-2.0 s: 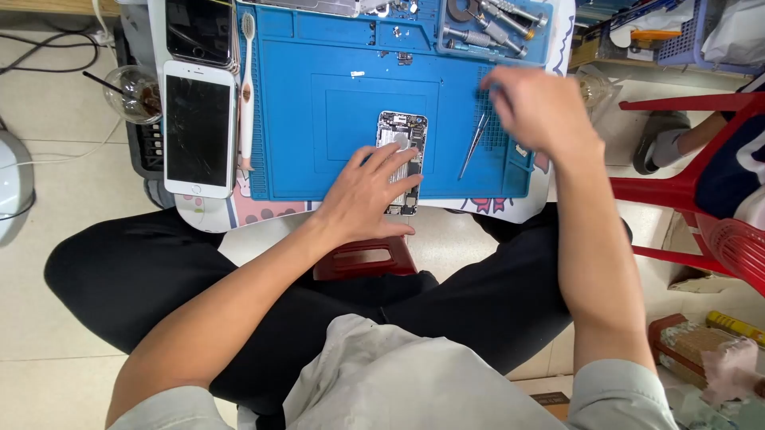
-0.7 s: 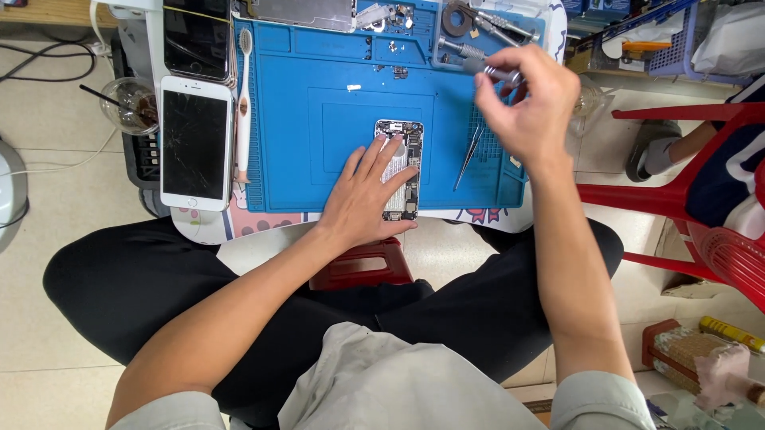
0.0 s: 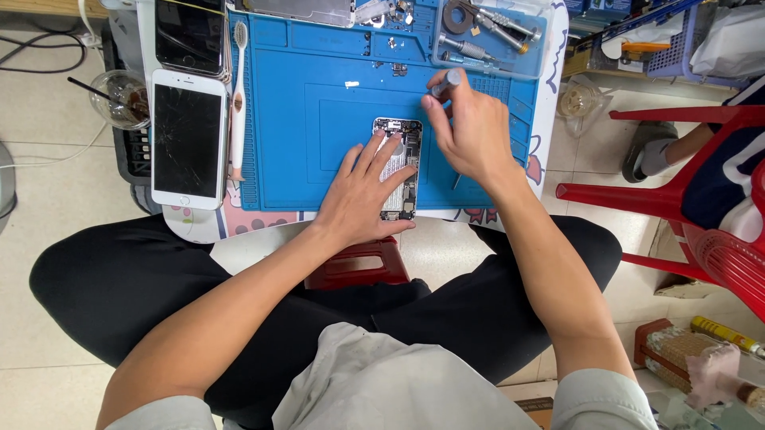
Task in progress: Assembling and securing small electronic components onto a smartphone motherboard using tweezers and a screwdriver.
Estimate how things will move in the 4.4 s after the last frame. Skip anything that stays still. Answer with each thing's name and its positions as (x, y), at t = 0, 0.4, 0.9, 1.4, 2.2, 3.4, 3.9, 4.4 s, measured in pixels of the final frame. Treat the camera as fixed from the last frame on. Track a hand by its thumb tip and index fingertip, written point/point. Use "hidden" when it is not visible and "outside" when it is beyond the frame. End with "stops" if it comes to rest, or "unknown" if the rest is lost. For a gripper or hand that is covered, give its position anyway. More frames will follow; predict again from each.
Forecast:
silver precision screwdriver: (446, 84) (416, 106) (414, 106) (411, 107) (404, 113) hidden hidden hidden
right hand: (427, 97)/(437, 88) (402, 118)/(402, 108) (400, 117)/(402, 107) (398, 119)/(400, 107) (393, 122)/(397, 111) (386, 106)/(384, 87) (398, 98)/(385, 93) (390, 101)/(377, 94)

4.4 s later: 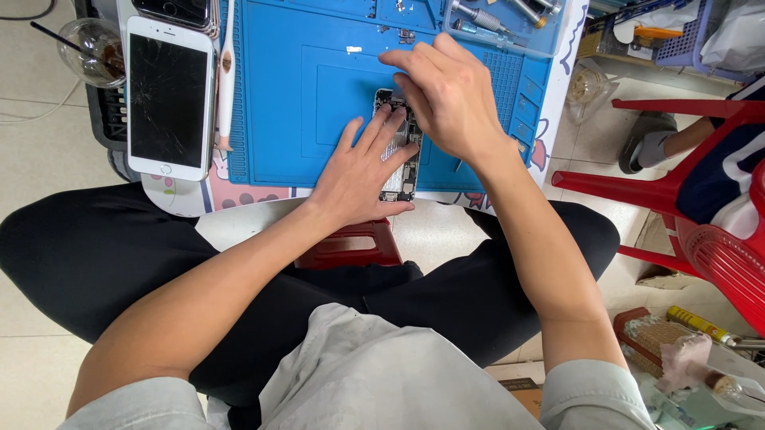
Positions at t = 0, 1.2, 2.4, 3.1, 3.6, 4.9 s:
silver precision screwdriver: hidden (527, 4) (510, 17) stops
curved metal tweezers: (458, 166) (458, 166) (481, 133) (456, 66) (448, 72) (387, 60)
left hand: (416, 206)/(419, 143) (417, 205)/(419, 144) (430, 206)/(416, 140) (426, 194)/(419, 132) stops
right hand: (399, 69)/(387, 60) (542, 8)/(538, 0) (481, 134)/(484, 144) (457, 72)/(452, 64) (448, 78)/(444, 72) (390, 62)/(386, 52)

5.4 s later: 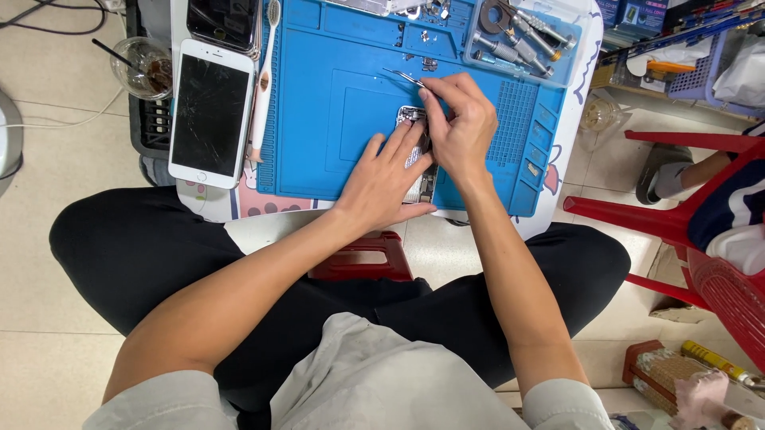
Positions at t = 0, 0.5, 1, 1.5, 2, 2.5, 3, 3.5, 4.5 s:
curved metal tweezers: (415, 81) (440, 117) (478, 119) (443, 143) (445, 122) (430, 119) (430, 120) (429, 120) (440, 121)
small silver metal bracket: (393, 72) (418, 114) (416, 117) (422, 129) (415, 119) stops
left hand: (438, 207)/(430, 151) (414, 104)/(420, 112) (414, 110)/(426, 116) (412, 124)/(426, 131) (397, 121)/(398, 109) (404, 138)/(396, 113) (404, 138)/(396, 113) (405, 136)/(396, 113) (408, 154)/(409, 130)
right hand: (426, 88)/(421, 81) (452, 120)/(445, 117) (474, 123)/(473, 115) (435, 134)/(431, 129) (439, 120)/(432, 119) (422, 122)/(417, 119) (420, 121)/(418, 117) (420, 122)/(417, 122) (428, 123)/(425, 118)

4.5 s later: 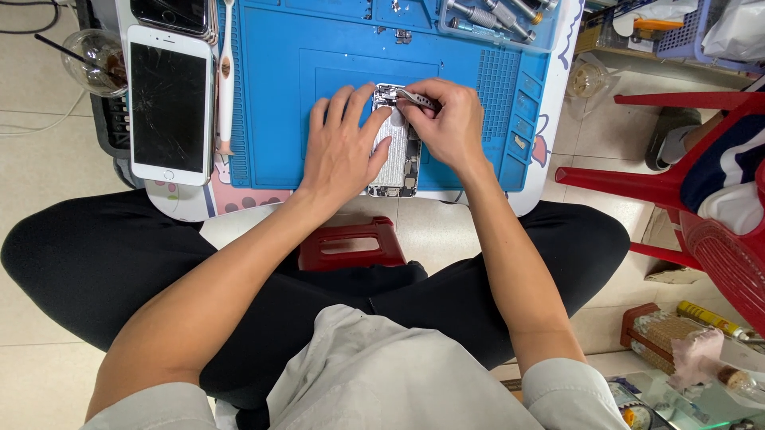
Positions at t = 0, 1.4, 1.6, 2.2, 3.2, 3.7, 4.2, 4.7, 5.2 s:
curved metal tweezers: (417, 98) (414, 100) (412, 99) (406, 99) (405, 98) (401, 101) (423, 77) (467, 82) (433, 70)
right hand: (405, 101)/(401, 96) (409, 103)/(395, 96) (410, 104)/(394, 96) (409, 107)/(389, 97) (398, 101)/(392, 97) (407, 106)/(388, 95) (415, 81)/(413, 59) (479, 99)/(462, 55) (421, 67)/(411, 61)

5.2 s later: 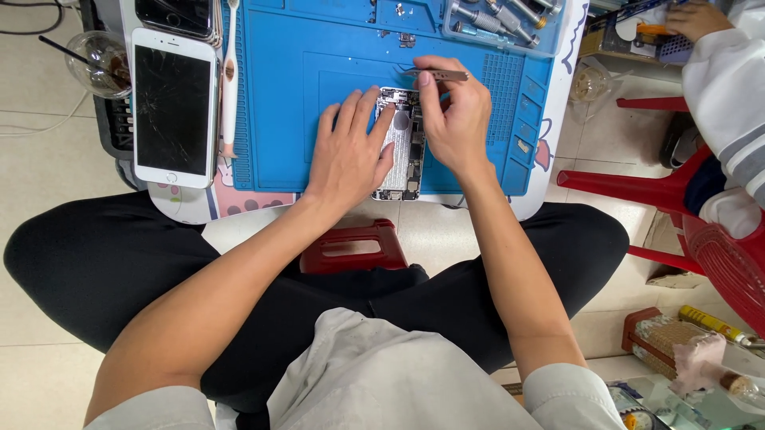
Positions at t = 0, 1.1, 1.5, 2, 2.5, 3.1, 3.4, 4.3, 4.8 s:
curved metal tweezers: (438, 74) (432, 63) (430, 71) (439, 110) (436, 117) (432, 118) (436, 115) stops
left hand: (392, 141)/(390, 105) (393, 143)/(390, 104) (393, 142)/(391, 104) (390, 144)/(392, 110) (390, 145)/(390, 115) (389, 145)/(381, 127) (391, 141)/(386, 119) (390, 142)/(384, 107) (391, 142)/(385, 108)
right hand: (426, 72)/(416, 65) (412, 60)/(410, 51) (411, 69)/(404, 66) (425, 104)/(420, 97) (419, 112)/(412, 102) (418, 113)/(408, 103) (421, 114)/(415, 106) stops

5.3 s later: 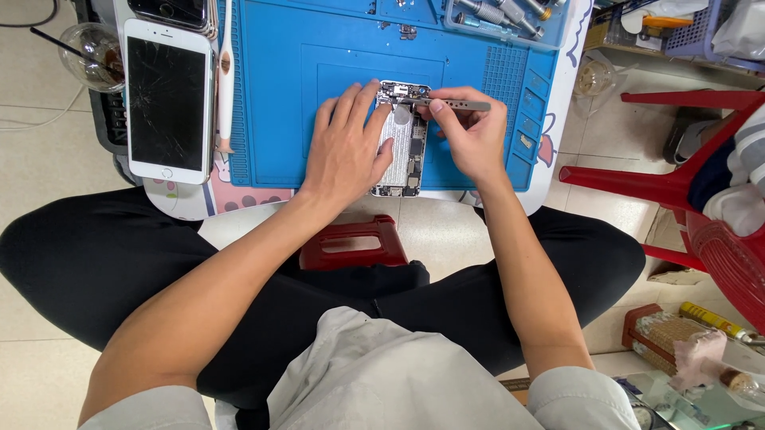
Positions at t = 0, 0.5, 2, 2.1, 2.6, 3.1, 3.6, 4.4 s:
curved metal tweezers: (452, 104) (447, 104) (409, 129) (407, 129) (516, 152) (417, 137) (422, 129) (436, 87)
small silver metal bracket: (387, 97) (387, 97) (390, 107) (391, 108) (391, 110) (396, 126) (404, 122) (400, 102)
left hand: (390, 136)/(386, 105) (390, 135)/(387, 105) (389, 93)/(399, 113) (392, 97)/(401, 116) (393, 110)/(398, 126) (394, 111)/(402, 128) (402, 118)/(404, 125) (398, 103)/(402, 107)
right hand: (435, 101)/(430, 95) (427, 100)/(422, 96) (418, 135)/(400, 138) (420, 135)/(404, 141) (512, 139)/(472, 143) (415, 133)/(410, 129) (413, 126)/(412, 129) (412, 109)/(413, 107)

